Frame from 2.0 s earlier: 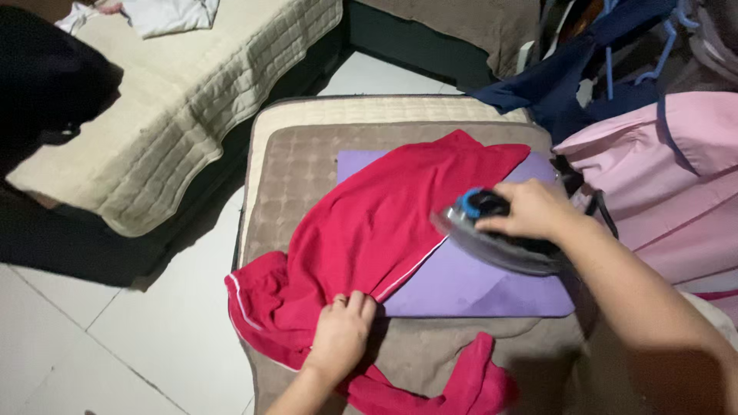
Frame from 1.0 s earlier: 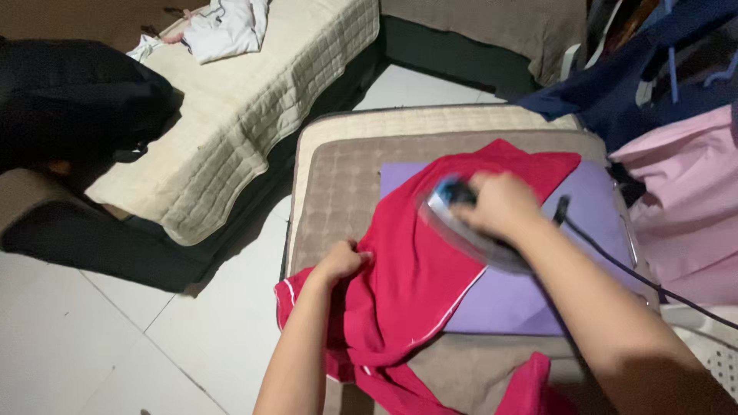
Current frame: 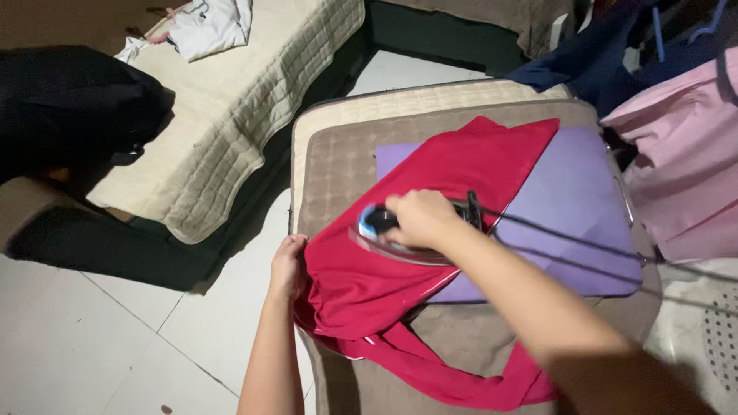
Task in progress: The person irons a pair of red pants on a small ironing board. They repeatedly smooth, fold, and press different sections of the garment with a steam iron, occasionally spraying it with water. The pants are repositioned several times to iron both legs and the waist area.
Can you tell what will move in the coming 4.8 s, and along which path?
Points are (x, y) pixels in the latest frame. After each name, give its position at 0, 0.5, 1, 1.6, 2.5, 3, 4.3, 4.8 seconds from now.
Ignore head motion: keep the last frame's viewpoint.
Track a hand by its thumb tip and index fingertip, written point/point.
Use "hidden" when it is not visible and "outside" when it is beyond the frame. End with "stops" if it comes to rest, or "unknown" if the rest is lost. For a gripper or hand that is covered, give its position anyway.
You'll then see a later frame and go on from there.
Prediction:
red pants with white piping: (398, 271) (408, 234) (397, 218) (399, 233) (437, 230) (456, 196) (407, 259) (413, 244)
black and blue steam iron: (409, 233) (498, 277) (700, 276) outside (729, 311) (692, 299) (675, 305) outside
left hand: (301, 240)/(305, 239) (362, 216)/(350, 225) (535, 178)/(516, 158) (538, 133)/(539, 131) (427, 188)/(416, 186) (448, 136)/(439, 139) (384, 377)/(386, 336) (386, 361)/(385, 317)
right hand: (384, 243)/(397, 219) (484, 279)/(498, 246) (721, 285)/(703, 266) outside (736, 296)/outside (699, 287)/outside (686, 292)/(717, 287) outside

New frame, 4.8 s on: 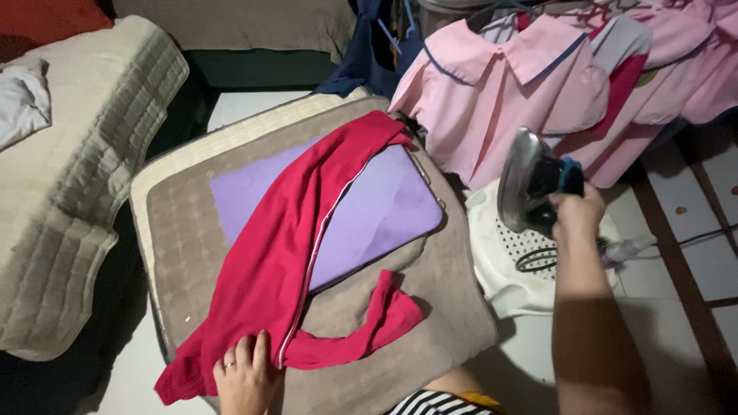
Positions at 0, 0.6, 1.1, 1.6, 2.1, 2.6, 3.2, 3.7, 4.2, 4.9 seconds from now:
red pants with white piping: (271, 254) (268, 266) (251, 269) (278, 303) (288, 292) (269, 205) (277, 217) (281, 222) (245, 227) (303, 210)
black and blue steam iron: (536, 184) (553, 217) (561, 216) stops
left hand: (280, 366)/(263, 327) (271, 362)/(255, 334) (183, 374)/(190, 353) outside/(186, 412) outside/(12, 395) (183, 241)/(138, 235) (205, 275)/(175, 272) (199, 271)/(172, 275) (104, 281)/(80, 282) (272, 237)/(263, 219)
right hand: (549, 196)/(563, 177) (555, 238)/(576, 222) (527, 253)/(557, 237) (385, 189)/(376, 185) (473, 154)/(469, 152) (396, 179)/(397, 151) (434, 188)/(430, 183) (409, 210)/(403, 186) (353, 225)/(339, 209) (451, 210)/(458, 210)

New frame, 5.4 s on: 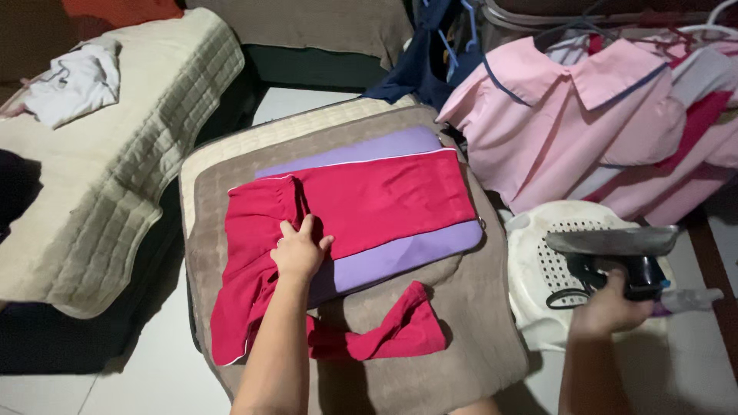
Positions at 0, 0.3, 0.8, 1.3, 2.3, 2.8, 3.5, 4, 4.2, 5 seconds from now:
red pants with white piping: (340, 219) (340, 220) (327, 218) (330, 215) (329, 219) (331, 221) (274, 235) (280, 241) (282, 240) (295, 243)
black and blue steam iron: (611, 256) (562, 209) (424, 199) (415, 184) (453, 193) (472, 185) (363, 202) (346, 199) (336, 228) (322, 182)
left hand: (330, 238)/(309, 216) (316, 231)/(303, 217) (312, 232)/(299, 218) (312, 231)/(298, 215) (310, 234)/(298, 218) (311, 237)/(298, 220) (113, 261)/(98, 240) (110, 267)/(102, 266) (154, 231)/(153, 221) (225, 173)/(226, 180)
right hand: (616, 272)/(644, 276) (565, 208)/(588, 207) (398, 201)/(407, 170) (385, 165)/(419, 155) (434, 169)/(463, 170) (462, 147)/(495, 153) (333, 208)/(357, 186) (308, 184)/(340, 172) (315, 245)/(332, 216) (287, 182)/(308, 160)

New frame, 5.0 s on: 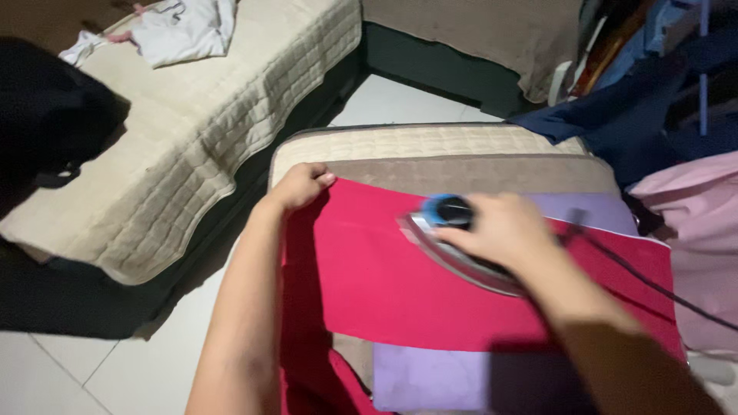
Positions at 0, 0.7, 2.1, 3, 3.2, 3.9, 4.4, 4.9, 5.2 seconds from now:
red pants with white piping: (386, 282) (400, 272) (437, 281) (487, 316) (437, 300) (455, 312) (426, 317) (436, 328) (435, 332)
black and blue steam iron: (473, 244) (593, 274) outside outside outside (596, 310) (529, 285) (461, 275) (451, 285)
left hand: (332, 178)/(329, 185) (323, 176)/(317, 180) (645, 359)/(647, 334) outside (543, 272)/(535, 274) (381, 223)/(373, 206) (347, 211)/(334, 200) (329, 195)/(332, 189) (333, 191)/(332, 188)
right hand: (435, 238)/(463, 208) (567, 254)/(609, 242) outside unknown

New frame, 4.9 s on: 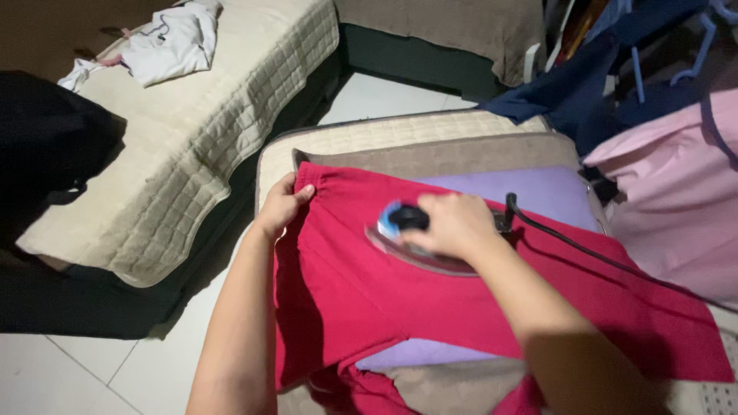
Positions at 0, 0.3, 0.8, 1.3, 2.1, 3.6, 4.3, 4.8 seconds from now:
red pants with white piping: (421, 294) (422, 299) (422, 272) (459, 231) (470, 230) (388, 257) (367, 245) (362, 257)
black and blue steam iron: (429, 239) (424, 249) (581, 287) (433, 282) (425, 261) (593, 315) (635, 327) (464, 309)
left hand: (312, 184)/(315, 179) (316, 180)/(315, 178) (316, 226)/(301, 225) (311, 191)/(294, 192) (301, 185)/(290, 180) (235, 173)/(219, 171) (197, 163)/(174, 173) unknown
right hand: (401, 242)/(428, 216) (385, 258)/(409, 230) (542, 275)/(569, 245) (385, 273)/(416, 254) (374, 256)/(400, 238) (537, 329)/(554, 294) (560, 312)/(583, 286) (415, 326)/(433, 298)

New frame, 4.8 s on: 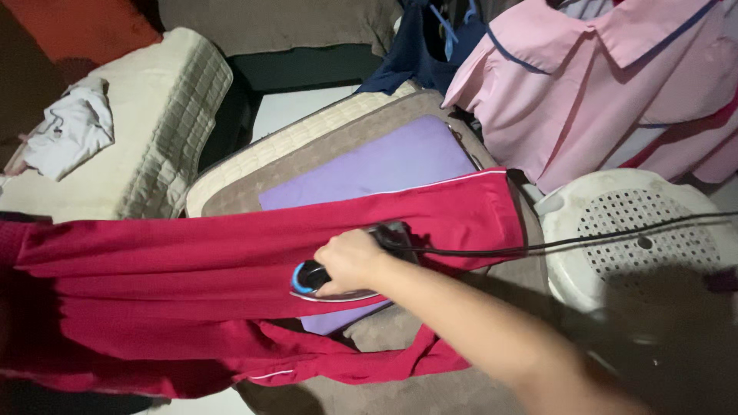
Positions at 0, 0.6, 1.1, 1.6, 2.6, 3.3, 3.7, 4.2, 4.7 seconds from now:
red pants with white piping: (283, 261) (282, 275) (352, 271) (433, 306) (359, 141) (341, 210) (360, 199) (363, 209) (378, 218)
black and blue steam iron: (352, 267) (537, 187) (641, 189) (650, 222) stops
right hand: (321, 297)/(334, 270) (538, 184)/(548, 161) (654, 207)/(677, 191) (633, 240)/(660, 239) (552, 87)/(561, 64) (396, 261)/(400, 258) (436, 171)/(432, 140) (457, 237)/(451, 224) (481, 185)/(475, 170)

